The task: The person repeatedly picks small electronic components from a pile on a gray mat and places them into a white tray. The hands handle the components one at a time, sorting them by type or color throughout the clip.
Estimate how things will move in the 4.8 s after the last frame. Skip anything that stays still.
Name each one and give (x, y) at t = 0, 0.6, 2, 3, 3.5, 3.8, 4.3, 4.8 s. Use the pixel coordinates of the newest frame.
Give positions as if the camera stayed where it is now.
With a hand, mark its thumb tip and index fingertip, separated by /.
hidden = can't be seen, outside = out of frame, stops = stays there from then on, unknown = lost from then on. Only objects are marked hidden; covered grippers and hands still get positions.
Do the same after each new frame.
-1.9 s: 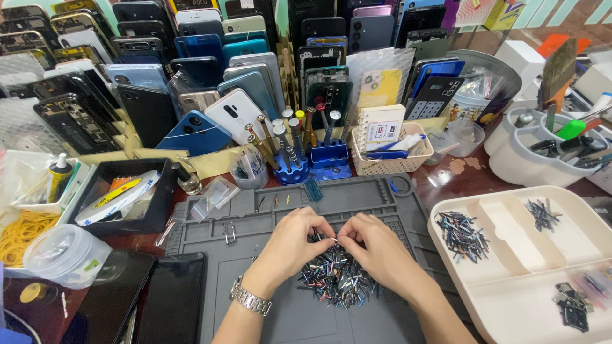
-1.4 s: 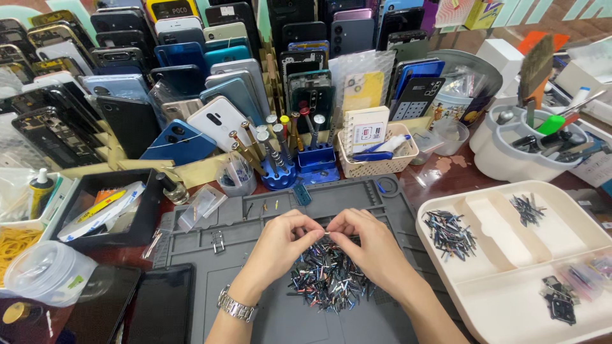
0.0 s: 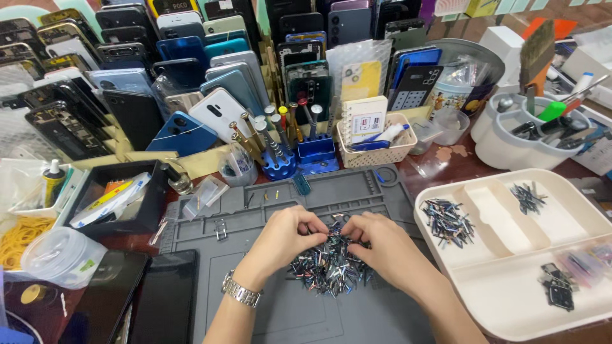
small dark button strip: hidden (333, 230) (332, 217) (466, 204) hidden hidden hidden hidden
left hand: (324, 240)/(325, 231) (329, 236)/(326, 230) (327, 218)/(323, 221) (466, 211)/(455, 204) (422, 201)/(412, 200) (336, 228)/(330, 219) (317, 239)/(313, 230) (315, 225)/(313, 221)
right hand: (350, 250)/(348, 233) (339, 232)/(344, 230) (338, 220)/(341, 221) (474, 203)/(481, 202) (437, 206)/(441, 201) (346, 245)/(345, 231) (328, 240)/(329, 234) (323, 226)/(328, 222)

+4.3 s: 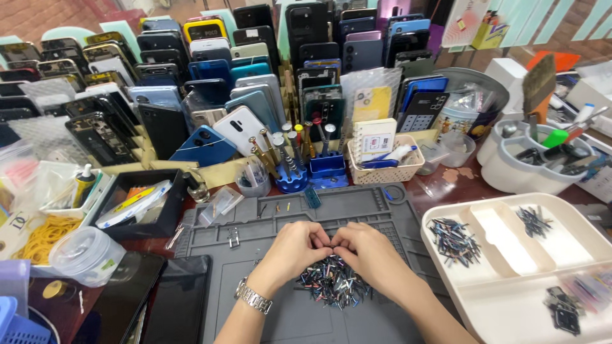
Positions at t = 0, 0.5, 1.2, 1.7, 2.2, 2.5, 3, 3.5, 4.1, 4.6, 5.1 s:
small dark button strip: hidden hidden (331, 231) (335, 224) (336, 226) (337, 223) (335, 222) (343, 227) (471, 234) hidden hidden
left hand: (329, 253)/(324, 244) (327, 239)/(325, 235) (329, 231)/(327, 232) (334, 233)/(333, 231) (335, 232)/(332, 232) (333, 230)/(332, 231) (331, 227)/(335, 231) (343, 233)/(343, 230) (470, 248)/(462, 240) (463, 242)/(449, 239) (354, 255)/(351, 242)
right hand: (339, 254)/(340, 248) (335, 240)/(339, 237) (337, 236)/(338, 232) (340, 229)/(340, 229) (341, 228)/(340, 228) (345, 225)/(343, 222) (344, 225)/(340, 220) (346, 227)/(344, 225) (476, 232)/(476, 229) (469, 243)/(472, 233) (362, 261)/(362, 247)

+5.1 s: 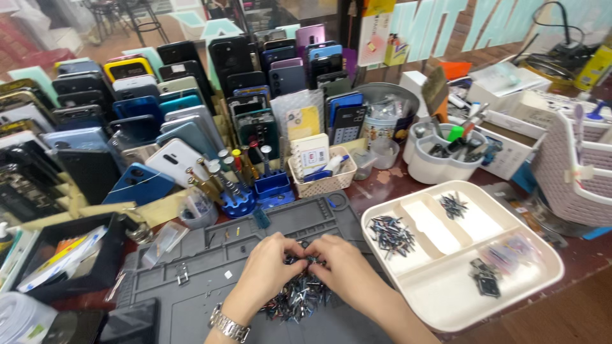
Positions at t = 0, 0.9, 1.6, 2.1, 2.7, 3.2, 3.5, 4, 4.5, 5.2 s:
long black button strip: hidden hidden (281, 238) (280, 241) (373, 226) hidden hidden hidden hidden hidden
left hand: (304, 265)/(300, 253) (275, 257)/(272, 258) (272, 249)/(273, 237) (278, 248)/(278, 241) (355, 236)/(355, 231) (379, 230)/(382, 222) (376, 222)/(376, 218) (373, 225)/(380, 223) (321, 226)/(324, 223) (288, 251)/(283, 244)
right hand: (310, 269)/(309, 256) (295, 253)/(293, 250) (289, 242)/(282, 236) (285, 245)/(289, 244) (377, 229)/(380, 223) (400, 236)/(397, 228) (392, 244)/(386, 221) (407, 234)/(395, 225) (372, 229)/(367, 222) (318, 254)/(320, 249)

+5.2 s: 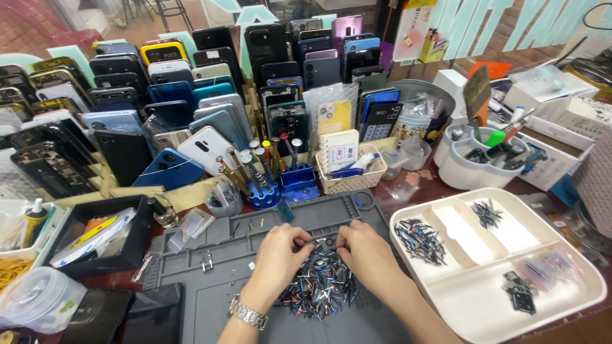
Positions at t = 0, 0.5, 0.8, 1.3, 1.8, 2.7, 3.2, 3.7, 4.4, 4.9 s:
left hand: (311, 248)/(307, 241) (313, 251)/(308, 251) (318, 246)/(317, 237) (312, 241)/(310, 239) (314, 237)/(312, 235) (309, 230)/(313, 234) (306, 226)/(313, 229) stops
right hand: (341, 253)/(343, 248) (340, 244)/(345, 242) (343, 239)/(348, 231) (331, 246)/(334, 237) (329, 238)/(334, 234) (320, 234)/(320, 228) (322, 227)/(321, 232) (320, 229)/(319, 230) (318, 231)/(316, 214) (320, 229)/(320, 218)

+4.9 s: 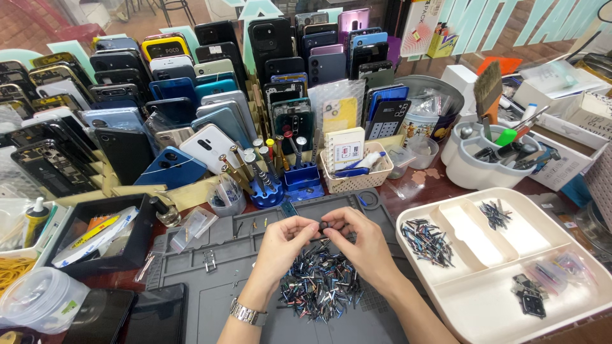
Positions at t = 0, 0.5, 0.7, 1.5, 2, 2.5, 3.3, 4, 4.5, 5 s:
small black square component: (322, 226) (353, 231) (448, 238) (542, 281) hidden hidden hidden hidden hidden hidden
left hand: (315, 226)/(319, 228) (349, 233)/(347, 235) (446, 249)/(440, 247) (543, 287)/(530, 287) (486, 251)/(480, 247) (355, 233)/(350, 227) (312, 264)/(308, 260) (316, 250)/(315, 245) (316, 253)/(313, 246) (312, 247)/(308, 245)
right hand: (328, 232)/(328, 221) (362, 236)/(363, 236) (458, 244)/(453, 245) (551, 289)/(557, 283) (492, 249)/(497, 248) (367, 244)/(372, 237) (325, 269)/(328, 261) (322, 252)/(325, 245) (322, 253)/(321, 246) (326, 245)/(325, 234)

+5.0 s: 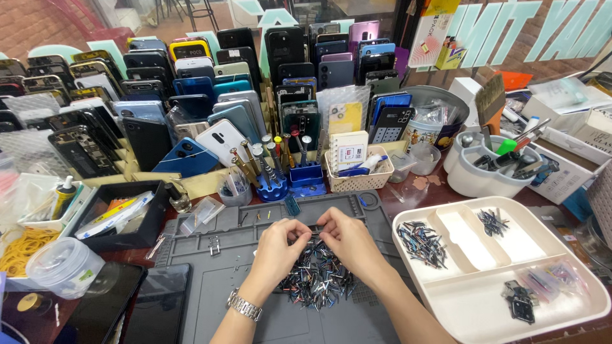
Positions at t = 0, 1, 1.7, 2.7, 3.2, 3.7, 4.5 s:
thin dark button strip: (315, 232) (327, 234) (330, 223) (435, 233) hidden hidden hidden
left hand: (309, 236)/(305, 234) (322, 245)/(318, 242) (329, 230)/(329, 229) (433, 238)/(426, 237) (321, 267)/(316, 249) (312, 249)/(308, 247) (312, 237)/(312, 236)
right hand: (322, 235)/(322, 224) (336, 223)/(334, 220) (334, 224)/(331, 222) (437, 236)/(437, 231) (336, 262)/(335, 247) (324, 250)/(326, 245) (325, 234)/(323, 233)

